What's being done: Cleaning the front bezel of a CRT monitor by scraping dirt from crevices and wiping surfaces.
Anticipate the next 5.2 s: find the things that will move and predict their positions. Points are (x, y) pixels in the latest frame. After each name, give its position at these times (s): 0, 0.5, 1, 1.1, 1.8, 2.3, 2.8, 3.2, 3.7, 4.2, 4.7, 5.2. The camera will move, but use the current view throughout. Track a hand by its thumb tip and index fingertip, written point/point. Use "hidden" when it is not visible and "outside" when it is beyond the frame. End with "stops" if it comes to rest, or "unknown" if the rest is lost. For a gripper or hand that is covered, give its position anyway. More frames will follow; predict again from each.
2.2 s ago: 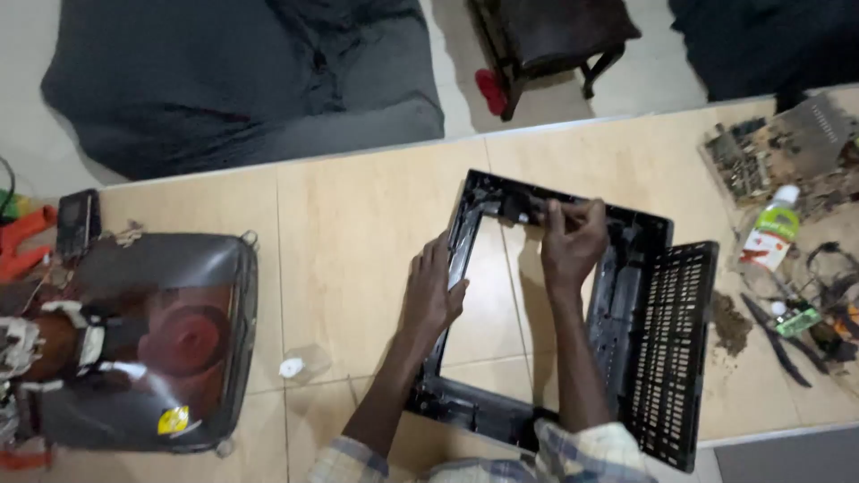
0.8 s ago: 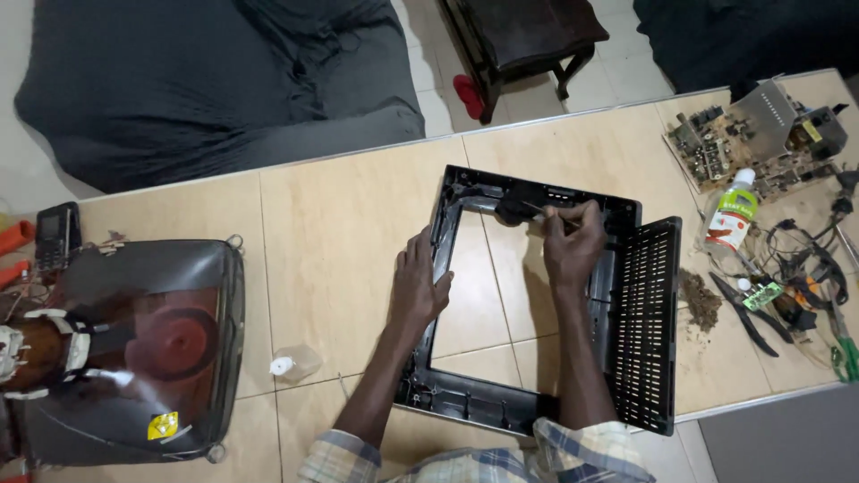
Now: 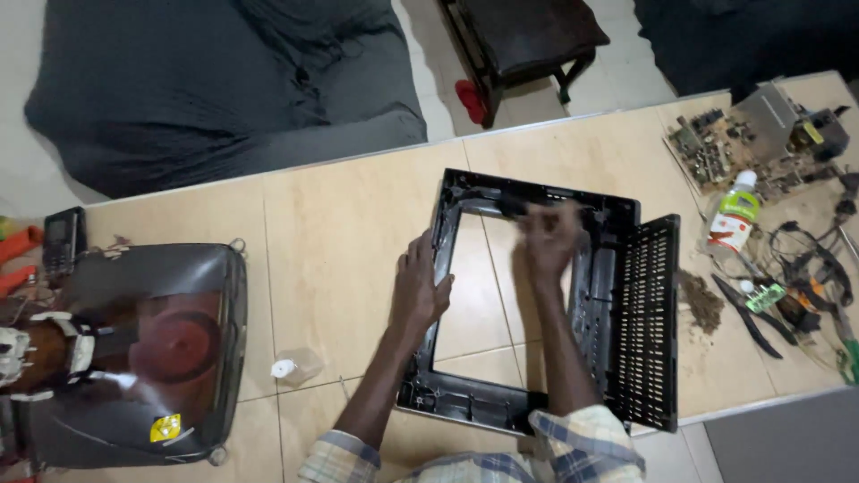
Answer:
small black cloth: (510, 205) (514, 202) (523, 204) (514, 203) (532, 208) (532, 202) (530, 204) (496, 216) (492, 211) (586, 268) (563, 247) (535, 246)
thin metal rod: (550, 207) (552, 201) (559, 206) (561, 207) (573, 215) (565, 220) (557, 225) hidden hidden hidden (586, 258) (749, 322)
left hand: (452, 282)/(430, 231) (451, 278)/(427, 228) (452, 278)/(430, 227) (455, 279)/(432, 228) (449, 277)/(427, 227) (447, 278)/(425, 230) (449, 279)/(426, 228) (449, 278)/(428, 228) (448, 279)/(428, 228) (447, 279)/(425, 227) (450, 277)/(428, 228) (493, 271)/(489, 220)
right hand: (529, 208)/(534, 214) (562, 201)/(573, 205) (550, 182)/(552, 178) (537, 188)/(542, 184) (582, 231)/(580, 228) (567, 224)/(563, 222) (572, 225)/(574, 225) (530, 230)/(531, 231) (516, 232)/(514, 228) (606, 287)/(603, 284) (592, 269)/(607, 279) (769, 332)/(772, 316)

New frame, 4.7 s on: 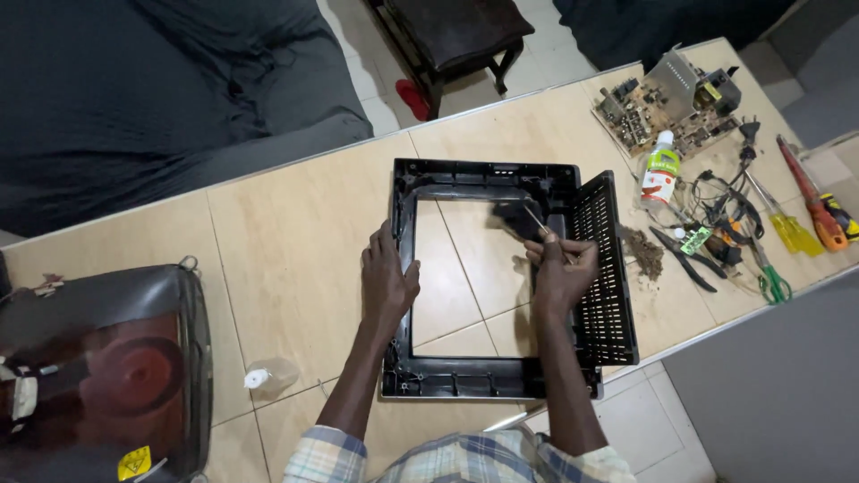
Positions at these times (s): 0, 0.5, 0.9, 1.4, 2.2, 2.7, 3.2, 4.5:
black plastic monitor bezel: (486, 280) (493, 282) (476, 295) (484, 286) (483, 277) (441, 257) (428, 270) (438, 274)
small black cloth: (517, 219) (492, 222) (505, 242) (557, 250) (577, 221) (577, 221) (577, 221) (523, 339)
thin metal rod: (540, 225) (682, 255) (703, 273) (731, 296) (601, 158) hidden hidden (568, 336)
left hand: (416, 264)/(387, 220) (456, 252)/(446, 203) (483, 243)/(494, 237) (559, 235)/(555, 227) (446, 378)/(453, 396) (313, 305)/(309, 306) (322, 261)/(314, 270) (512, 396)/(521, 378)
right hand: (546, 235)/(561, 242) (699, 260)/(699, 246) (641, 333)/(618, 308) (731, 290)/(724, 291) (628, 162)/(609, 169) (643, 281)/(618, 297) (638, 333)/(592, 312) (562, 329)/(548, 333)

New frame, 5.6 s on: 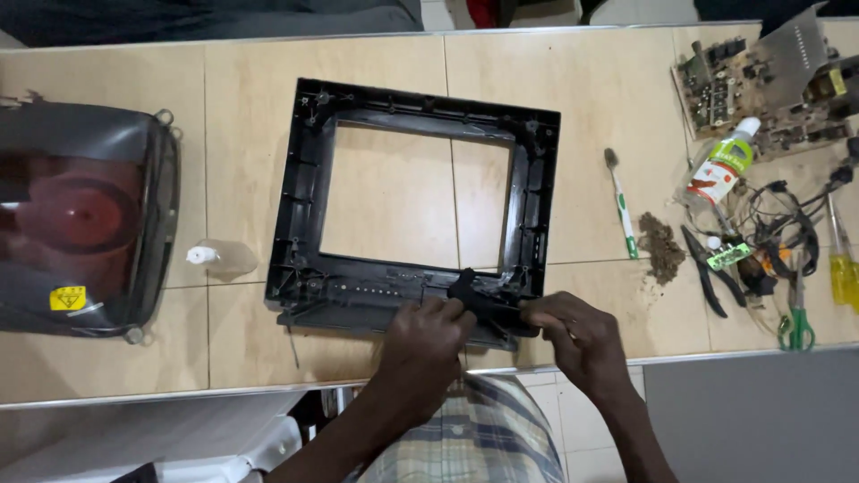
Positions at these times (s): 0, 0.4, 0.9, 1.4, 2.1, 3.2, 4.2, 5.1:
black plastic monitor bezel: (416, 208) (414, 213) (411, 212) (409, 215) (399, 235) (406, 219) (413, 217) (414, 218)
small black cloth: (483, 298) (483, 302) (486, 304) (562, 297) (478, 137) (458, 137) (477, 130) (482, 123)
thin metal rod: (517, 309) (504, 305) (527, 310) (611, 296) (552, 152) (505, 95) (489, 114) hidden
left hand: (447, 360)/(465, 336) (448, 356)/(466, 335) (447, 353)/(466, 328) (439, 341)/(468, 313) (457, 379)/(473, 333) (444, 138)/(435, 95) (456, 125)/(443, 105) (452, 134)/(446, 101)
right hand: (542, 314)/(527, 318) (516, 303)/(513, 311) (566, 288)/(542, 312) (657, 274)/(631, 291) (572, 150)/(561, 153) (541, 103)/(526, 100) (490, 114)/(487, 114) (501, 106)/(490, 105)

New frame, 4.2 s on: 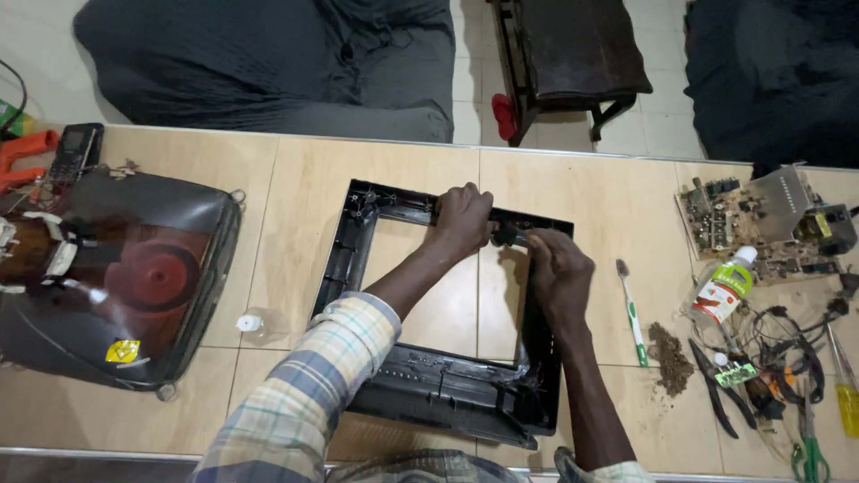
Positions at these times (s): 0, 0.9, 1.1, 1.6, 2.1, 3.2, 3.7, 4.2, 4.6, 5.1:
thin metal rod: (526, 235) hidden hidden hidden hidden hidden hidden hidden (570, 211) (554, 221)
right hand: (528, 235)/(524, 234) (533, 223)/(524, 221) (544, 224)/(533, 217) (537, 233)/(523, 224) (531, 232)/(516, 223) (538, 217)/(532, 218) (535, 227)/(528, 223) (531, 234)/(522, 220) (588, 211)/(574, 215) (571, 222)/(553, 213)

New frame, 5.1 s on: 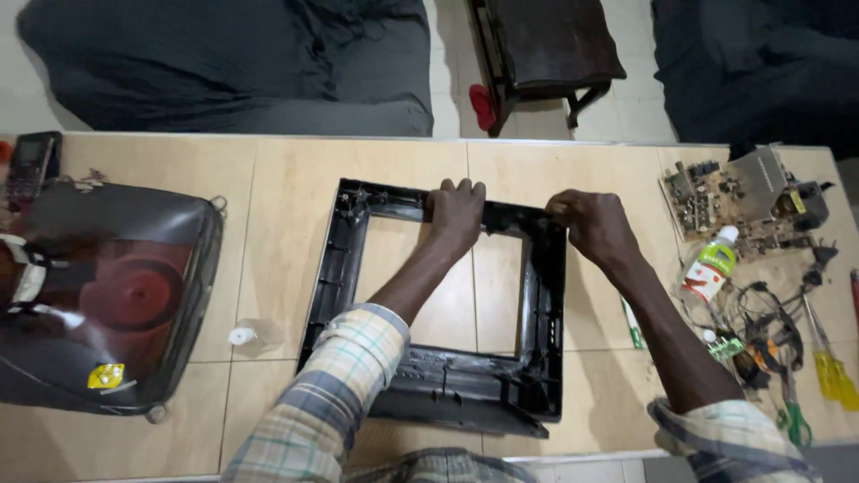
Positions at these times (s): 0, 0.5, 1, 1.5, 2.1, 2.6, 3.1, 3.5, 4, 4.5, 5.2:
thin metal rod: (548, 212) hidden hidden hidden hidden hidden hidden (539, 204) (533, 216) (560, 200) (543, 203)
right hand: (565, 212)/(546, 204) (559, 219)/(544, 205) (547, 204)/(541, 210) (530, 202)/(524, 204) (521, 207)/(522, 205) (509, 214)/(504, 212) (480, 224)/(475, 214) (550, 201)/(542, 204) (559, 193)/(547, 200) (595, 184)/(575, 193) (555, 189)/(551, 199)

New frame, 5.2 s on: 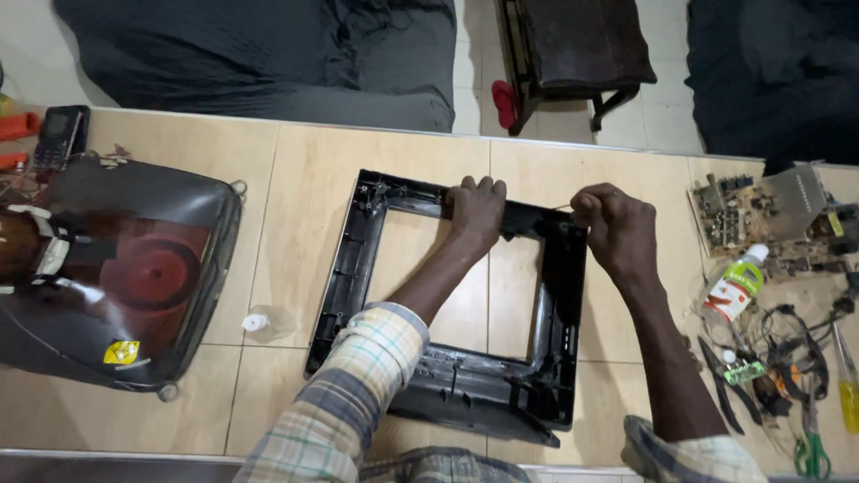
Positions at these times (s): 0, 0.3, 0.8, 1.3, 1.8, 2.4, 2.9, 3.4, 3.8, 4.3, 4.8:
small black cloth: (518, 221) (517, 220) (518, 220) (521, 220) (517, 219) (501, 226) (484, 233) (423, 229) (473, 232) (486, 214) (502, 216)
thin metal rod: (568, 207) (572, 211) hidden hidden hidden (534, 240) (549, 261) (586, 290) (552, 265) (511, 212) (520, 215)
left hand: (487, 226)/(494, 199) (488, 230)/(494, 199) (489, 228)/(495, 199) (490, 225)/(496, 197) (487, 222)/(494, 196) (491, 235)/(503, 194) (474, 237)/(478, 237) (429, 227)/(425, 220) (466, 222)/(461, 211) (462, 229)/(472, 180) (463, 220)/(467, 192)
right hand: (582, 192)/(577, 203) (578, 204)/(576, 209) (581, 201)/(574, 211) (564, 208)/(559, 210) (553, 206)/(552, 207) (548, 237)/(535, 234) (577, 261)/(565, 258) (626, 295)/(607, 295) (596, 263)/(575, 266) (527, 215)/(515, 214) (533, 216)/(519, 216)

